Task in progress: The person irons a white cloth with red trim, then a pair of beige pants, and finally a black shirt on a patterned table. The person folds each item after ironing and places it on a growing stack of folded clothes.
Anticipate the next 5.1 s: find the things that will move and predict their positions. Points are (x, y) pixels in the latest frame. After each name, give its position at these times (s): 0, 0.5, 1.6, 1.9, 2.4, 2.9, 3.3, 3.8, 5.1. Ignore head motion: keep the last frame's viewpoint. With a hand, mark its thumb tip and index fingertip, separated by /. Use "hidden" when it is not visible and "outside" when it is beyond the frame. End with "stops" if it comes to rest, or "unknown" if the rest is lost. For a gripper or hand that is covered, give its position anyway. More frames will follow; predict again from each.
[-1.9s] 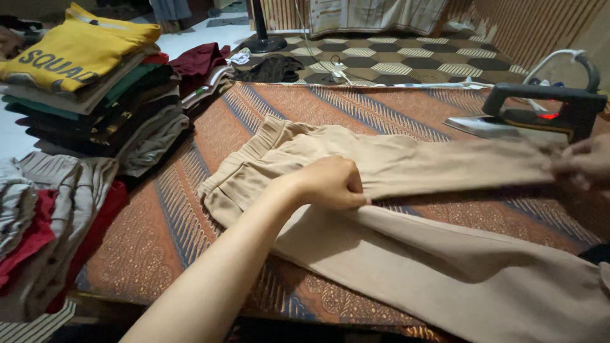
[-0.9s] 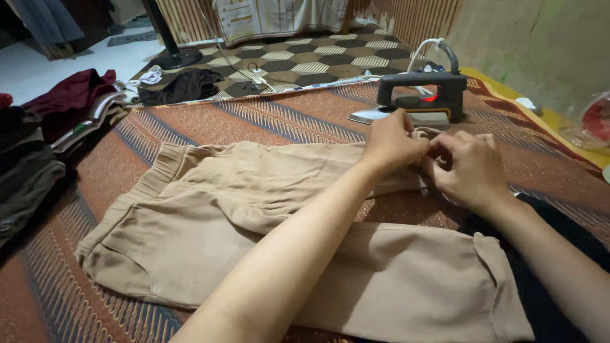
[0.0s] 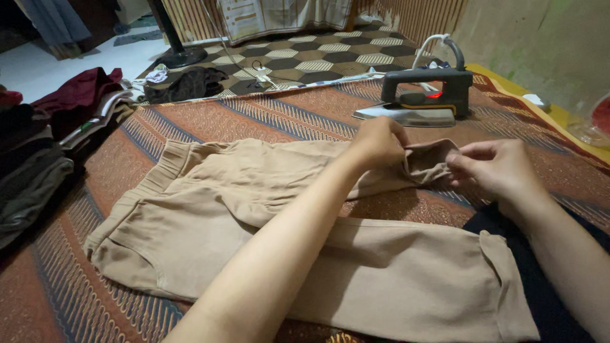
beige pants: (281, 212) (281, 212) (281, 212) (281, 212) (311, 215) (288, 219) (285, 210) (290, 210) (280, 222)
dark gray electric iron: (422, 98) (422, 98) (422, 98) (422, 98) (422, 98) (422, 98) (422, 98) (422, 98) (386, 120)
left hand: (400, 152)/(402, 146) (394, 137)/(396, 143) (401, 130)/(422, 109) (416, 130)/(425, 124) (414, 128)/(420, 117) (432, 136)/(441, 118) (430, 162)/(414, 139) (398, 194)/(390, 158) (252, 227)/(247, 214)
right hand: (451, 159)/(449, 160) (464, 152)/(466, 142) (447, 159)/(448, 148) (445, 158)/(450, 149) (454, 147)/(455, 145) (451, 159)/(437, 141) (457, 160)/(441, 140) (443, 151)/(431, 140) (356, 126)/(361, 103)

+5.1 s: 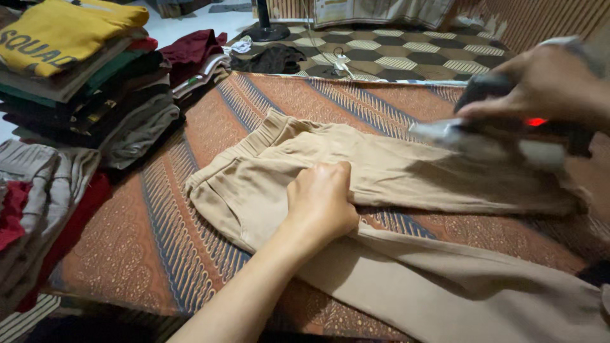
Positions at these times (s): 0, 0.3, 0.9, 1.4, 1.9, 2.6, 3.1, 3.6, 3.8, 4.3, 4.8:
beige pants: (367, 205) (363, 210) (359, 222) (347, 197) (358, 194) (351, 194) (357, 193) (356, 189) (359, 188) (352, 188) (351, 189)
dark gray electric iron: (510, 126) (464, 180) (437, 192) (455, 163) (404, 160) (351, 148) (352, 136) (393, 141) (401, 138) (351, 146) (363, 138)
left hand: (343, 203)/(340, 188) (338, 204)/(337, 193) (335, 208)/(331, 196) (318, 143)/(297, 149) (288, 117)/(265, 119) (264, 106)/(247, 113) (275, 116)/(270, 105) (272, 118)/(265, 107) (272, 117)/(266, 108) (267, 115)/(261, 113) (269, 122)/(263, 122)
right hand: (470, 126)/(479, 102) (419, 182)/(437, 147) (383, 193)/(404, 163) (414, 156)/(449, 146) (363, 157)/(396, 139) (314, 149)/(343, 120) (316, 128)/(361, 109) (357, 127)/(399, 116) (359, 122)/(393, 99) (316, 142)/(353, 119) (325, 125)/(370, 107)

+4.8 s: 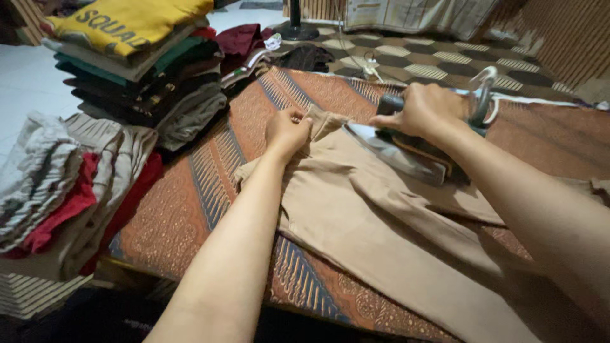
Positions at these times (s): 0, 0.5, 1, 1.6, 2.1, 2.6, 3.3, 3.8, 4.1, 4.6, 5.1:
beige pants: (386, 193) (391, 195) (393, 196) (404, 206) (404, 206) (404, 206) (407, 212) (418, 205) (406, 200) (416, 208) (395, 203)
dark gray electric iron: (415, 143) (511, 177) (542, 191) (543, 173) (591, 129) outside outside outside outside (557, 167) (557, 193)
left hand: (310, 118)/(304, 118) (309, 116)/(302, 116) (310, 117)/(295, 100) (404, 167)/(400, 137) (410, 182)/(401, 149) (507, 220)/(499, 201) (545, 233)/(557, 229) (517, 227)/(530, 221) (490, 226)/(502, 218) (413, 145)/(405, 143) (376, 162)/(368, 160)
right hand: (369, 126)/(416, 113) (458, 164)/(499, 144) (496, 183)/(505, 156) (488, 162)/(527, 141) (534, 128)/(553, 105) outside outside outside outside (510, 157)/(526, 136) (510, 188)/(524, 163)

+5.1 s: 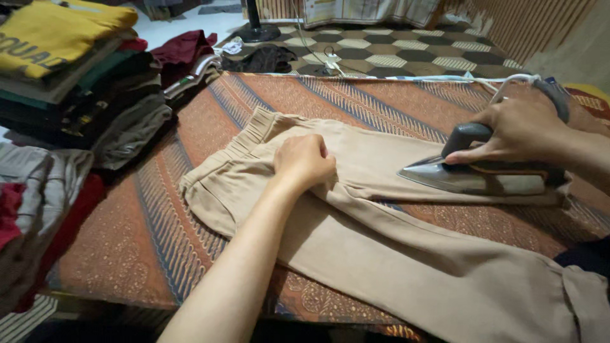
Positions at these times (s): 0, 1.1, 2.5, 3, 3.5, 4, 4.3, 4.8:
beige pants: (353, 195) (352, 213) (338, 195) (343, 194) (350, 197) (345, 193) stops
dark gray electric iron: (491, 167) (431, 182) (505, 61) (515, 71) stops
left hand: (329, 158)/(322, 157) (337, 196)/(333, 186) (271, 141)/(239, 147) (269, 131)/(242, 115) (467, 156)/(464, 140) (544, 164)/(567, 157) (535, 148)/(534, 140) (539, 143)/(544, 137)
right hand: (455, 167)/(466, 142) (401, 187)/(410, 151) (492, 103)/(514, 99) (547, 135)/(568, 144) (567, 172)/(572, 191) (560, 183)/(568, 180) (563, 182)/(578, 179) (556, 195)/(562, 193)

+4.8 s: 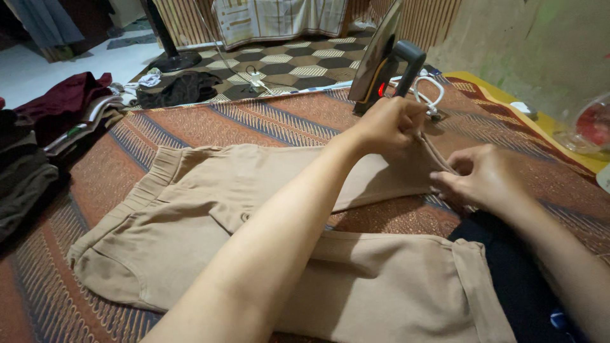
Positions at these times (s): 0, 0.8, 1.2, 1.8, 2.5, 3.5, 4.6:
beige pants: (262, 214) (265, 216) (272, 216) (273, 216) (310, 208) (310, 176) (302, 185)
left hand: (409, 136)/(411, 130) (409, 132)/(418, 113) (275, 133)/(279, 113) (142, 215)/(124, 199) (129, 195)/(130, 173) (180, 164)/(164, 125) (270, 226)/(273, 213)
right hand: (435, 178)/(439, 174) (437, 166)/(439, 172) (441, 166)/(468, 163) (396, 296)/(374, 243) (463, 217)/(443, 208) (456, 152)/(462, 162) (437, 145)/(426, 127)

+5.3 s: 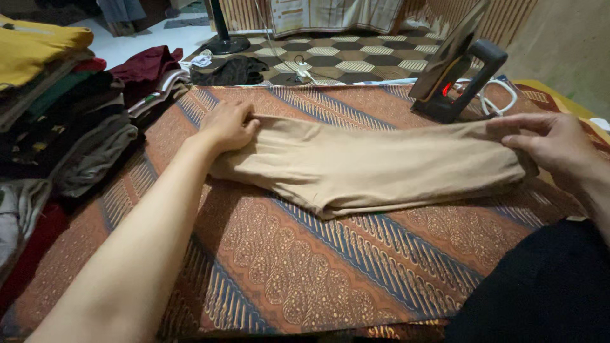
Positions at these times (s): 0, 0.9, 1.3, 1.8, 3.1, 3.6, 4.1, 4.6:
beige pants: (357, 167) (345, 169) (341, 176) (347, 181) (336, 186) (343, 176) (333, 173) (334, 174)
dark gray electric iron: (457, 74) (450, 71) (416, 116) (361, 176) (308, 147) (424, 153) (413, 169) (410, 162)
left hand: (257, 127)/(250, 120) (221, 133)/(208, 137) (229, 129)/(224, 127) (218, 144)/(211, 143) (214, 143)/(206, 141) (213, 143)/(208, 145) (210, 144)/(207, 150) (211, 144)/(207, 151)
right hand: (503, 144)/(490, 127) (468, 64)/(468, 68) (381, 109)/(391, 88) (320, 171)/(334, 149) (261, 133)/(293, 113) (383, 139)/(408, 134) (380, 169)/(391, 145) (384, 160)/(399, 140)

